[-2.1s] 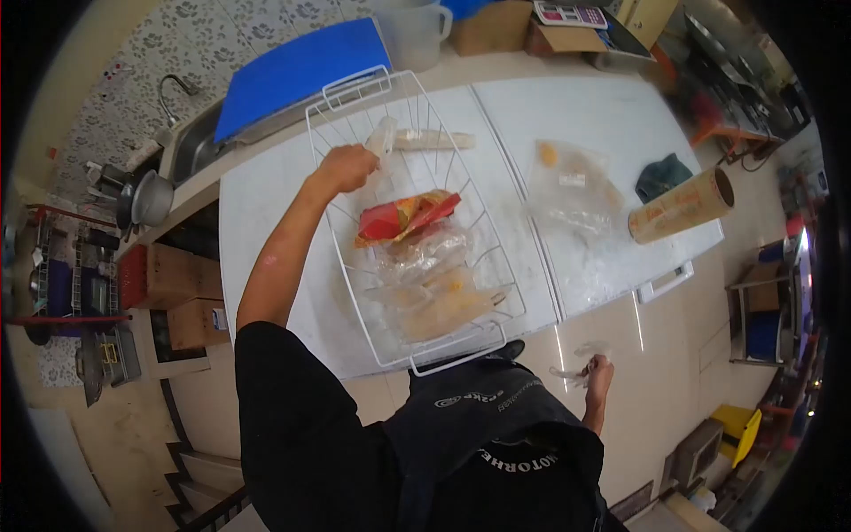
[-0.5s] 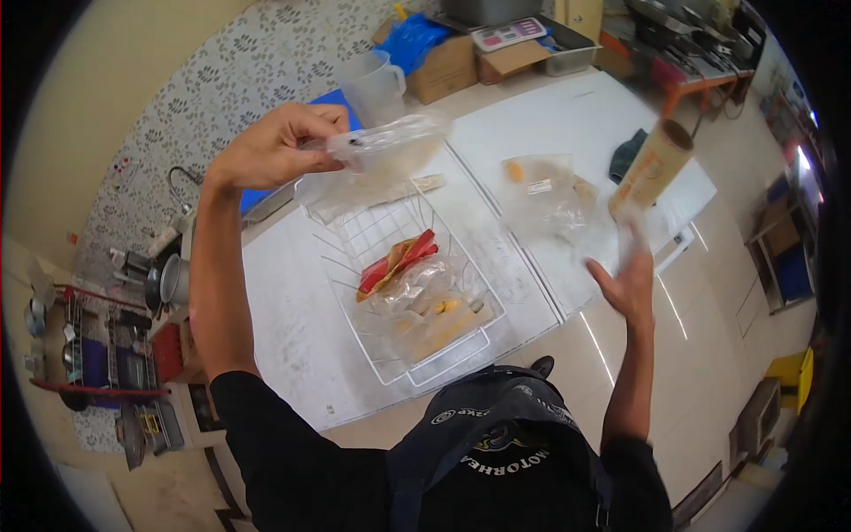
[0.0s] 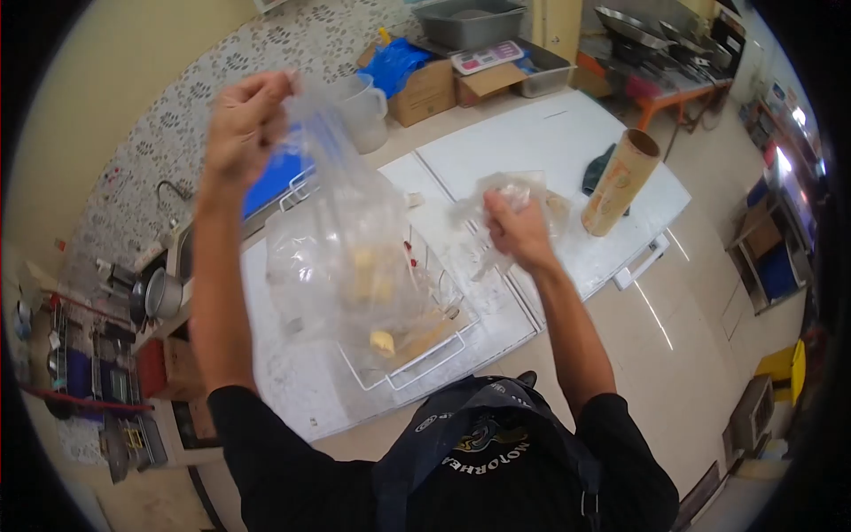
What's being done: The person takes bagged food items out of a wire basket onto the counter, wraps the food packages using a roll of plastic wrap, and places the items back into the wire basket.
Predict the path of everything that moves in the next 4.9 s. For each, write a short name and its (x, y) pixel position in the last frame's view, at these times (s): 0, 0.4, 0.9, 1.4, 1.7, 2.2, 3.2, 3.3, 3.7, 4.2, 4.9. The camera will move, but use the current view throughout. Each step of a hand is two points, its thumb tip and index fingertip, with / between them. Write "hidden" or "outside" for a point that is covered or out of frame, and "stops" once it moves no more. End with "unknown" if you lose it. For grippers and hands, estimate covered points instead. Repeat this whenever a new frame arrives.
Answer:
clear bag of pale yellow cubes: (343, 246) (356, 255) (364, 258) (364, 258) (364, 258) (364, 258) (372, 253) (360, 257) (353, 234) (368, 244) (368, 244)
crumpled clear plastic film: (489, 226) (422, 241) (518, 272) (366, 292) (305, 359) (281, 369) (389, 281) (401, 272) (436, 264) (411, 284) (550, 383)
pale yellow food cube: (382, 343) (264, 326) (264, 326) (264, 326) (261, 326) (256, 328) (352, 241) hidden hidden hidden hidden
pale yellow food cube: hidden (285, 379) (285, 379) (285, 379) (285, 379) (273, 359) (371, 246) hidden hidden hidden hidden
left hand: (282, 87)/(295, 88) (331, 215)/(328, 209) (264, 360)/(250, 375) (261, 348)/(244, 338) (264, 336)/(267, 315) (252, 332)/(251, 317) (353, 241)/(348, 234) (353, 222)/(352, 210) (312, 192)/(319, 192) (407, 322)/(411, 292) (558, 354)/(562, 368)
right hand: (480, 202)/(470, 210) (402, 252)/(412, 243) (536, 239)/(528, 260) (367, 324)/(357, 306) (282, 395)/(282, 367) (273, 347)/(266, 355) (378, 241)/(379, 252) (393, 249)/(396, 256) (419, 263)/(419, 269) (436, 256)/(404, 266) (538, 403)/(538, 381)

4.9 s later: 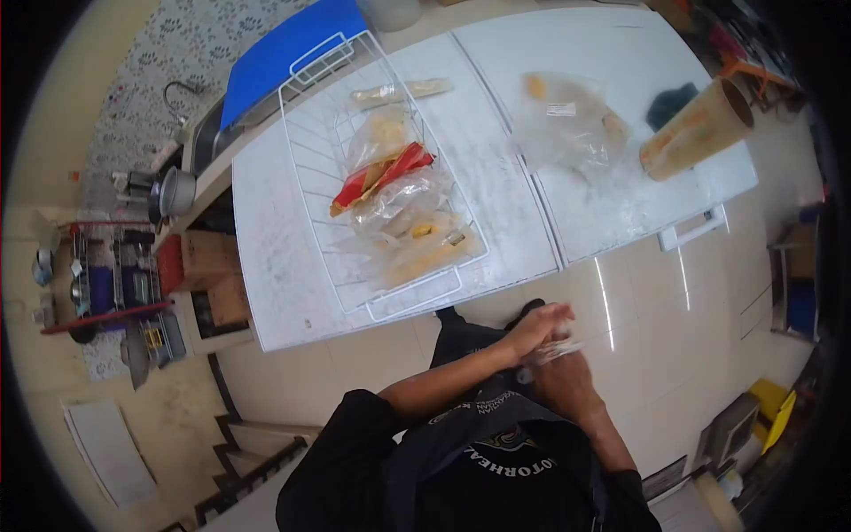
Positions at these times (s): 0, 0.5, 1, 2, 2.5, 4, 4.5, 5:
crumpled clear plastic film: (553, 346) (404, 355) (311, 333) (326, 283) (427, 357) (748, 90) (733, 75) (718, 61)
clear bag full of nuggets: (423, 243) (405, 252) (372, 239) (503, 165) (488, 170) stops
clear bag with a few nuggets: (432, 262) (414, 258) (388, 252) (516, 191) (507, 198) hidden hidden hidden
left hand: (572, 317)/(572, 330) (401, 355)/(405, 345) (294, 318)/(308, 329) (330, 278)/(326, 286) (357, 354)/(417, 364) (719, 71)/(709, 63) (750, 307)/(745, 317) (766, 277)/(763, 279)
right hand: (533, 365)/(542, 339) (422, 266)/(412, 238) (389, 205)/(364, 205) (542, 145)/(555, 152) (589, 293)/(597, 239) (744, 87)/(746, 99) (732, 112)/(729, 110) (730, 91)/(730, 91)

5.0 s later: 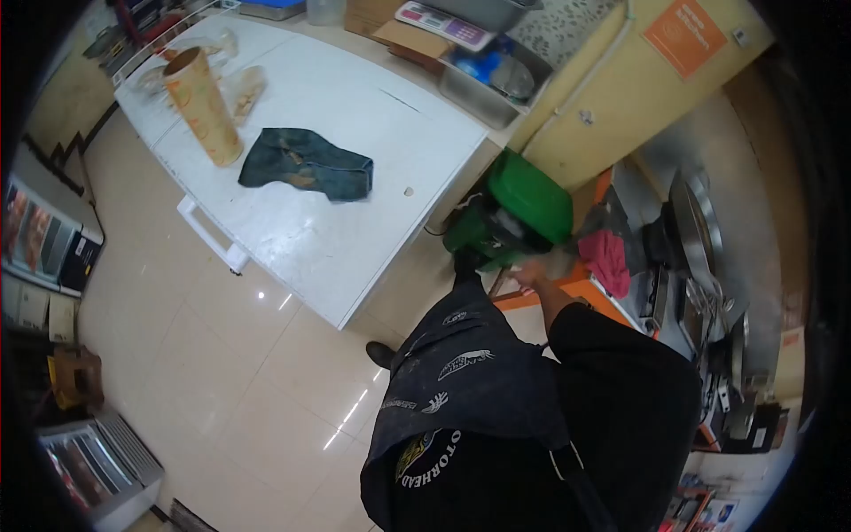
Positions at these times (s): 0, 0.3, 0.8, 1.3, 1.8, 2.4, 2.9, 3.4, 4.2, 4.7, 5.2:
roll of plastic wrap: (203, 106) (203, 106) (203, 106) (203, 106) (207, 105) (191, 160) (194, 164) (183, 143) (178, 148) stops
clear bag full of nuggets: (193, 90) (193, 90) (193, 90) (193, 90) (193, 90) (193, 90) (193, 90) (193, 90) (190, 83) (154, 83) (199, 68)
left hand: (358, 483)/(362, 485) (381, 485)/(385, 486) (262, 422)/(260, 420) (124, 240)/(125, 236) (117, 201)/(124, 202) (150, 120)/(147, 114) (160, 109)/(169, 104) (148, 100)/(150, 96) (112, 101)/(118, 99) (109, 92)/(118, 83) (167, 36)/(177, 25)
right hand: (506, 273)/(515, 279) (525, 231)/(536, 231) (379, 164)/(379, 144) (161, 106)/(165, 79) (162, 81)/(166, 68) (164, 178)/(179, 149) (178, 121)/(190, 121) (153, 101)/(153, 98) (186, 80)/(187, 83) (155, 58)/(155, 64) (212, 36)/(211, 42)

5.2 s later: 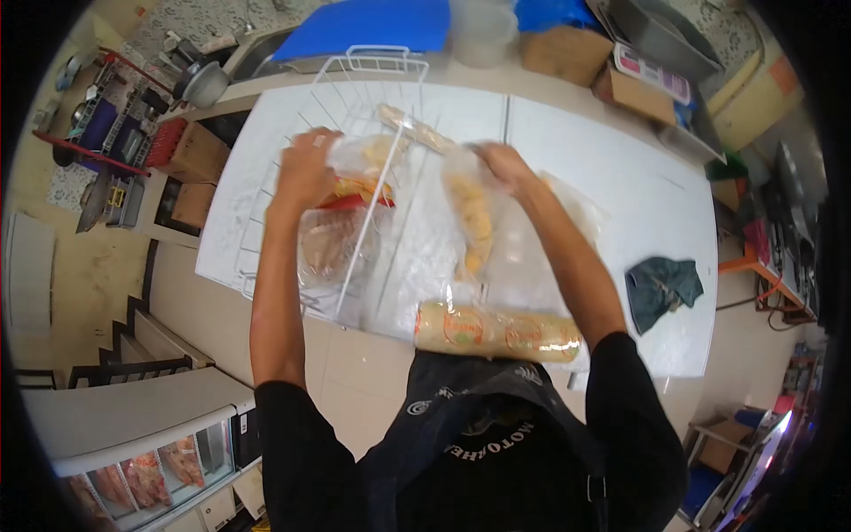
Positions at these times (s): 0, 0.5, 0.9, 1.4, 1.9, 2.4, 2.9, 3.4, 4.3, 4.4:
clear bag of pale yellow cubes: (370, 150) (359, 141) (436, 140) (615, 251) (602, 286) (557, 267) (487, 385) (524, 351) (451, 324) (449, 329)
roll of plastic wrap: (497, 332) (497, 332) (497, 332) (505, 324) (494, 327) (502, 328) (466, 350) (469, 368) stops
left hand: (329, 165)/(338, 138) (318, 118)/(333, 115) (433, 97)/(450, 84) (484, 311)/(451, 275) (472, 300)/(462, 300) (498, 365)/(510, 360) (490, 324)/(493, 296) (521, 350)/(534, 308) (452, 331)/(471, 317) (448, 324)/(465, 310)
right hand: (470, 149)/(465, 157) (507, 158)/(536, 129) (416, 198)/(427, 94) (628, 249)/(622, 239) (598, 291)/(591, 279) (576, 267)/(578, 243) (484, 379)/(475, 378) (524, 329)/(516, 322) (475, 350)/(465, 282) (480, 354)/(466, 294)

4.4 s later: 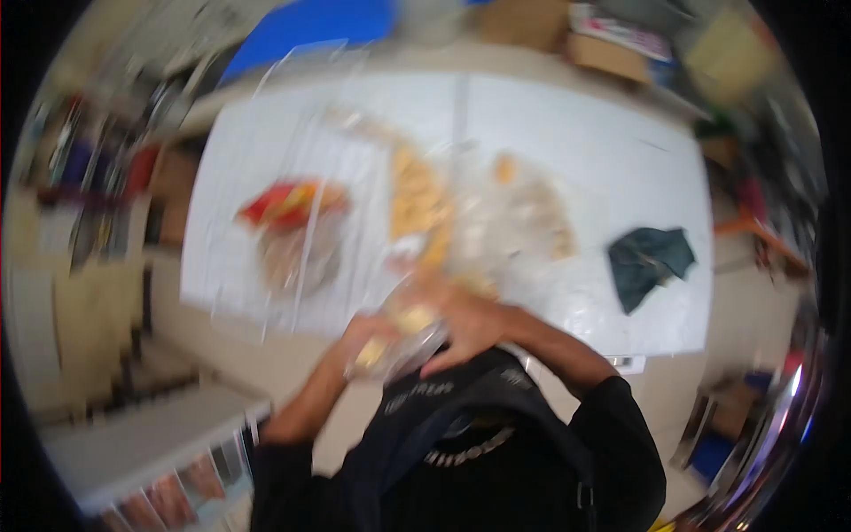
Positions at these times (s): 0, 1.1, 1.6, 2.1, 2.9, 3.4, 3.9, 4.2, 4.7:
clear bag of pale yellow cubes: (399, 335) (423, 325) (413, 316) (425, 293) (70, 217) (317, 142) (331, 129) stops
roll of plastic wrap: (409, 381) (409, 381) (409, 381) (449, 311) (594, 336) (573, 345) (449, 314) (447, 326) (448, 370)
red and gold food bag: (293, 203) (293, 203) (293, 203) (293, 203) (293, 203) (293, 203) (202, 159) (221, 196) (397, 244)
left hand: (395, 331)/(416, 313) (440, 342)/(422, 279) (421, 297)/(427, 296) (435, 305)/(429, 260) (154, 174)/(119, 157) (300, 168)/(289, 124) (156, 143)/(158, 125) (151, 161)/(154, 129) (371, 235)/(386, 219)
right hand: (426, 362)/(398, 305) (430, 317)/(417, 315) (437, 328)/(421, 291) (451, 289)/(472, 256) (665, 398)/(676, 392) (676, 359)/(666, 387) (535, 318)/(540, 323) (518, 327)/(519, 313) (468, 399)/(469, 400)

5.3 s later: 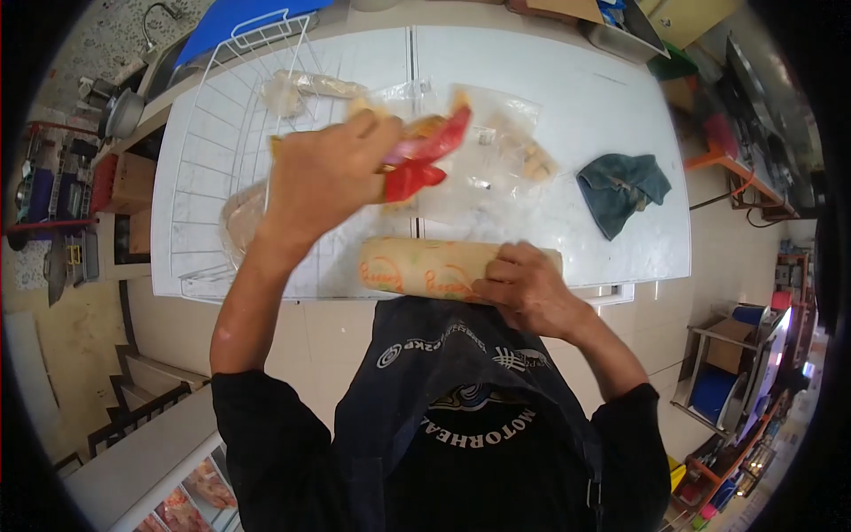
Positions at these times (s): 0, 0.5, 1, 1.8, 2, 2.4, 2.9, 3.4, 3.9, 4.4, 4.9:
roll of plastic wrap: (459, 270) (499, 287) (449, 270) (439, 263) (440, 267) (441, 269) (443, 261) (445, 264) (443, 261) (443, 261) (427, 246)
red and gold food bag: (399, 153) (456, 242) (443, 242) (512, 248) (514, 288) (513, 307) (506, 293) (504, 292) (502, 295) (508, 282) (516, 233)
left hand: (411, 163)/(385, 145) (461, 288)/(469, 269) (462, 279)/(464, 276) (391, 245)/(391, 239) (370, 251)/(372, 249) (358, 254)/(360, 255) (360, 250)/(361, 245) (357, 258)/(353, 259) (377, 258)/(376, 246) (366, 254)/(365, 252) (391, 293)/(388, 287)
right hand: (499, 295)/(491, 287) (492, 291)/(485, 282) (463, 296)/(462, 265) (532, 245)/(509, 233) (539, 261)/(519, 251) (546, 288)/(529, 280) (540, 274)/(525, 266) (535, 270)/(522, 263) (538, 270)/(525, 264) (524, 256)/(512, 251) (520, 242)/(509, 235)

